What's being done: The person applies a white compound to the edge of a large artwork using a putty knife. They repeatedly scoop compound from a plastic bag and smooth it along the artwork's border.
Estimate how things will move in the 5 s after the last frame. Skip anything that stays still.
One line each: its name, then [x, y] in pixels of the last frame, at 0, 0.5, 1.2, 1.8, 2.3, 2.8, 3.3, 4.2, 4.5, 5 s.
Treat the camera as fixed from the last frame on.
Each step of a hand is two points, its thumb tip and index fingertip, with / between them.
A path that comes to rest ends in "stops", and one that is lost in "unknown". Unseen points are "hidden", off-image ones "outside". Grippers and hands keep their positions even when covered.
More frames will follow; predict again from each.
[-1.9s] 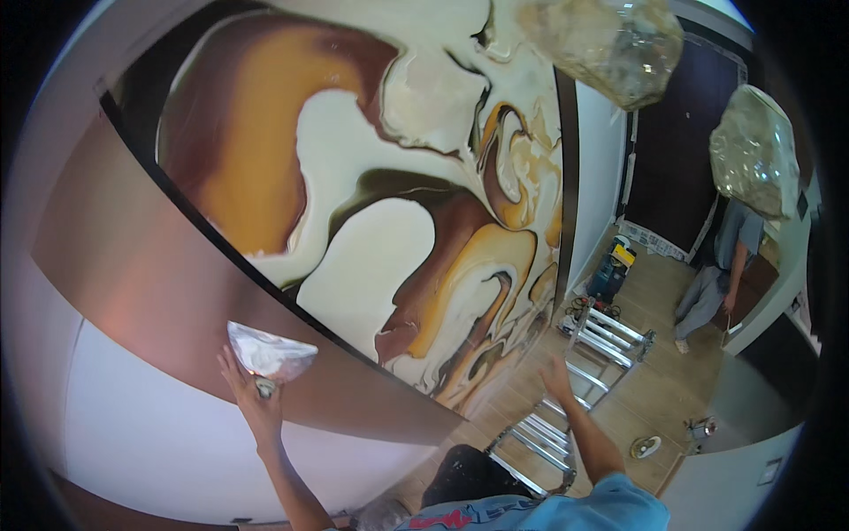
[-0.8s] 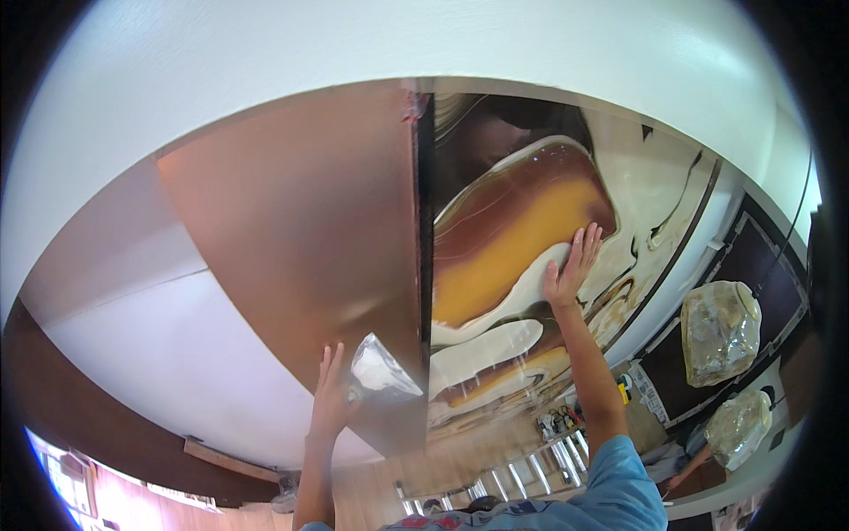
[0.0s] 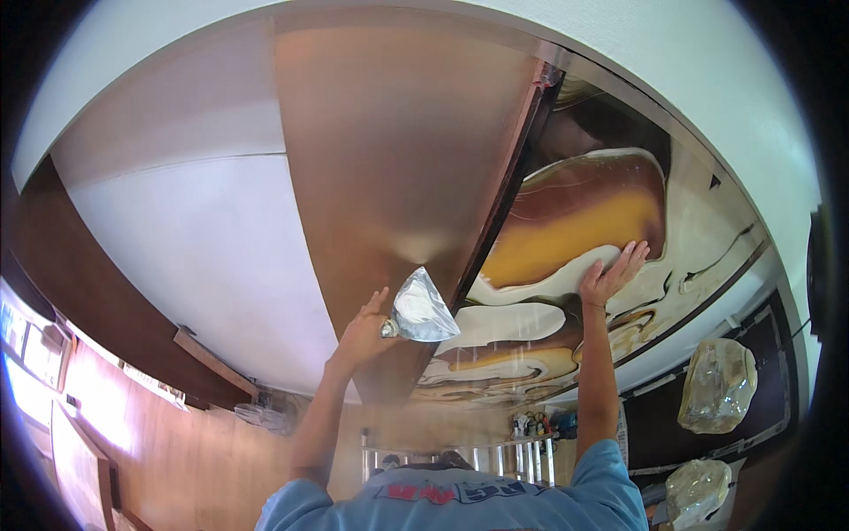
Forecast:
wide putty knife with yellow handle: [414, 313] [424, 393] [460, 469] [454, 471] [445, 471] [443, 467] [419, 465] [326, 477] stops
left hand: [400, 338]/[389, 329] [421, 425]/[418, 420] [447, 494]/[451, 487] [438, 498]/[439, 493] [424, 500]/[429, 492] [423, 498]/[425, 492] [402, 495]/[406, 489] [329, 502]/[335, 490] [322, 505]/[326, 497] [323, 503]/[327, 495]
right hand: [605, 257]/[636, 240] [600, 259]/[632, 241] [520, 442]/[477, 431] [540, 444]/[491, 444] [552, 441]/[489, 432] [527, 442]/[474, 441] [501, 438]/[454, 444] [457, 82]/[523, 54] [467, 73]/[536, 44] [456, 65]/[534, 43]

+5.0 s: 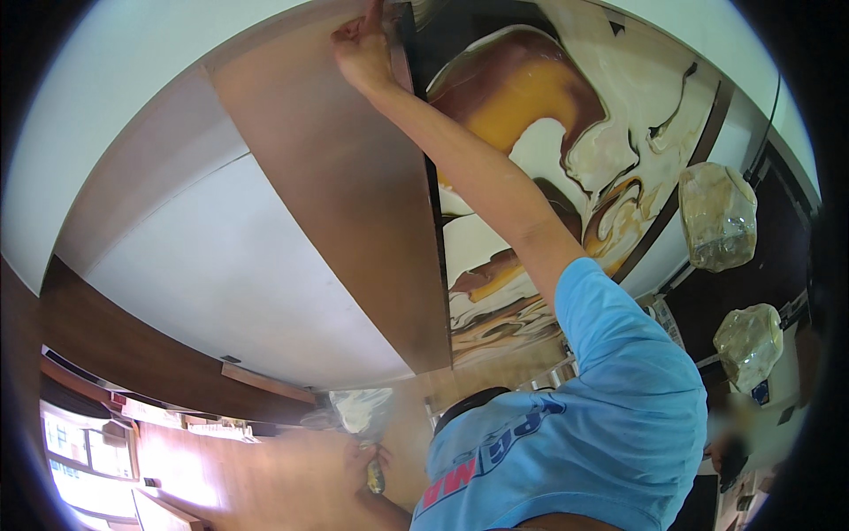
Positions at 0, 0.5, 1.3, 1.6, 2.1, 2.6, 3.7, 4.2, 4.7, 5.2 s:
wide putty knife with yellow handle: [363, 422] [359, 425] [356, 425] [359, 420] [357, 427] [360, 426] [420, 379] [404, 394] [402, 393] [371, 393]
left hand: [372, 446]/[376, 439] [367, 449]/[372, 442] [364, 449]/[368, 442] [366, 444]/[371, 439] [366, 450]/[371, 445] [365, 445]/[367, 439] [402, 414]/[417, 409] [381, 432]/[404, 420] [385, 425]/[403, 422] [364, 427]/[378, 416]
right hand: [338, 36]/outside [308, 37]/outside [333, 43]/outside [342, 34]/outside [270, 66]/[326, 9] [228, 115]/[244, 61] [505, 310]/[444, 345] [475, 343]/[407, 337] [433, 322]/[395, 350] [361, 160]/[307, 139]

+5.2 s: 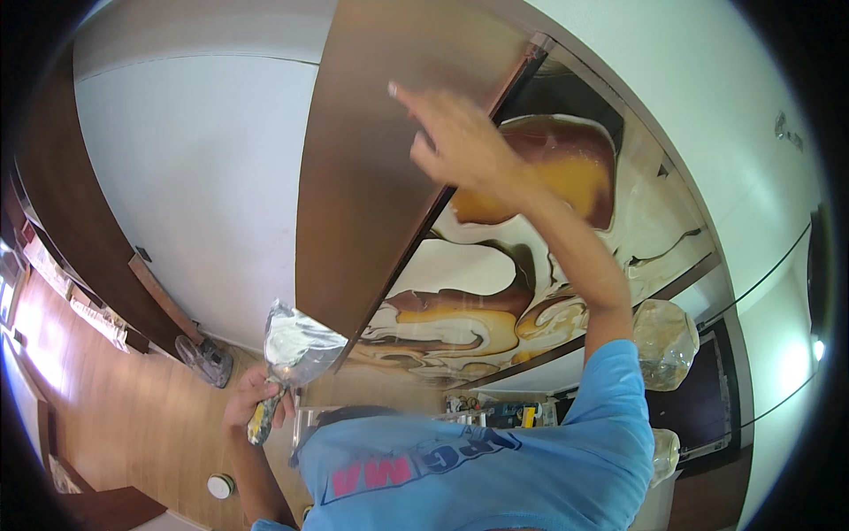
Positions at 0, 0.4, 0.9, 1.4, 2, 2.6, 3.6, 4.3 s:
wide putty knife with yellow handle: [295, 356] [294, 370] [290, 373] [294, 372] [314, 366] [308, 372] [313, 368] [340, 371]
left hand: [274, 387]/[290, 382] [280, 399]/[293, 391] [279, 401]/[291, 393] [282, 398]/[293, 394] [299, 392]/[308, 393] [299, 401]/[310, 397] [299, 392]/[310, 391] [306, 396]/[328, 391]
right hand: [427, 138]/[401, 88] [401, 5]/outside outside outside [476, 23]/outside outside [468, 18]/outside [421, 319]/[357, 290]

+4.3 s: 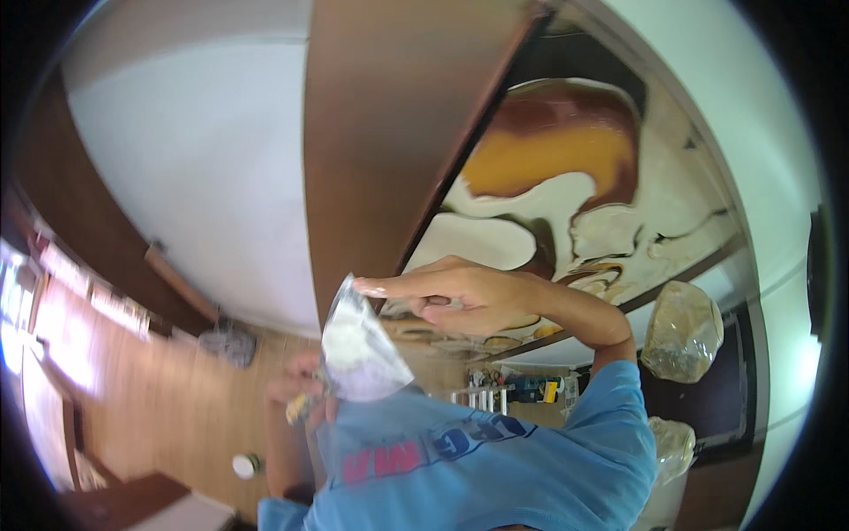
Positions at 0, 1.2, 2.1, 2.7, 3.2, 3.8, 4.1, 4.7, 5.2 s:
wide putty knife with yellow handle: [350, 362] [357, 336] [253, 369] [239, 368] [240, 375] [243, 381] [241, 393] [235, 390] [212, 361]
left hand: [316, 389]/[339, 383] [322, 358]/[343, 363] [242, 398]/[256, 392] [225, 398]/[244, 405] [231, 405]/[244, 398] [234, 412]/[250, 399] [236, 419]/[248, 409] [230, 423]/[245, 416] [209, 397]/[223, 400]
right hand: [431, 313]/[358, 286] [466, 291]/[423, 298] outside outside outside outside outside [241, 152]/[217, 121] [337, 294]/[296, 267]

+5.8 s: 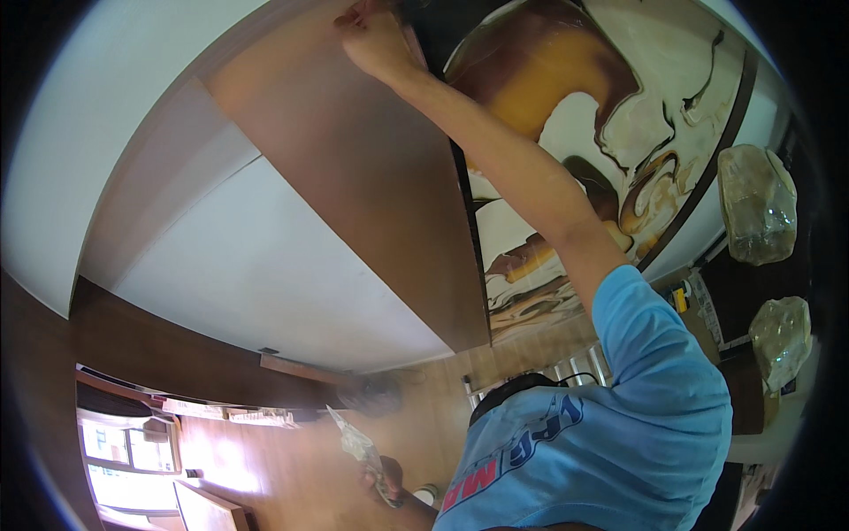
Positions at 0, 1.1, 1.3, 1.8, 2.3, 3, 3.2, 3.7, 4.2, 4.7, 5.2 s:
wide putty knife with yellow handle: [359, 449] [362, 459] [365, 467] [372, 448] [430, 403] [487, 367] [493, 361] [504, 362] [492, 368] [486, 366] [484, 367]
left hand: [359, 477]/[379, 479] [369, 490]/[384, 480] [372, 493]/[386, 489] [378, 481]/[390, 469] [409, 433]/[431, 421] [456, 399]/[473, 395] [460, 390]/[479, 389] [472, 394]/[493, 385] [462, 400]/[484, 393] [458, 400]/[479, 394] [456, 397]/[474, 394]
right hand: [337, 23]/outside [209, 104]/[238, 39] [191, 138]/[216, 66] [304, 321]/[272, 321] [482, 333]/[445, 337] [542, 311]/[497, 316] [557, 311]/[512, 320] [574, 291]/[513, 306] [576, 305]/[504, 303] [567, 293]/[503, 304] [533, 294]/[498, 321]

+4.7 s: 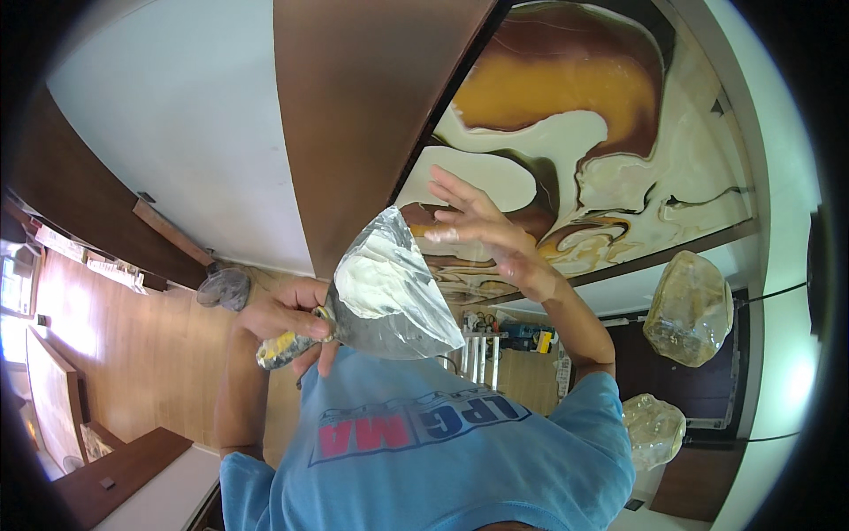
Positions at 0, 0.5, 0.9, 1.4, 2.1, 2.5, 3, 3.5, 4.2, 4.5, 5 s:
wide putty knife with yellow handle: [370, 301] [366, 301] [333, 286] [343, 303] [345, 304] [343, 302] [310, 294] [290, 290] [305, 309] stops
left hand: [323, 328]/[348, 330] [321, 323]/[341, 328] [304, 313]/[321, 310] [321, 331]/[333, 336] [322, 334]/[329, 339] [319, 333]/[334, 333] [267, 316]/[305, 318] [252, 322]/[292, 305] [272, 341]/[295, 329] stops
right hand: [518, 264]/[428, 240] [477, 245]/[409, 256] [544, 109]/[507, 48] outside outside [496, 21]/outside [448, 279]/[342, 229] [439, 208]/[366, 147] outside outside [389, 188]/[315, 138]

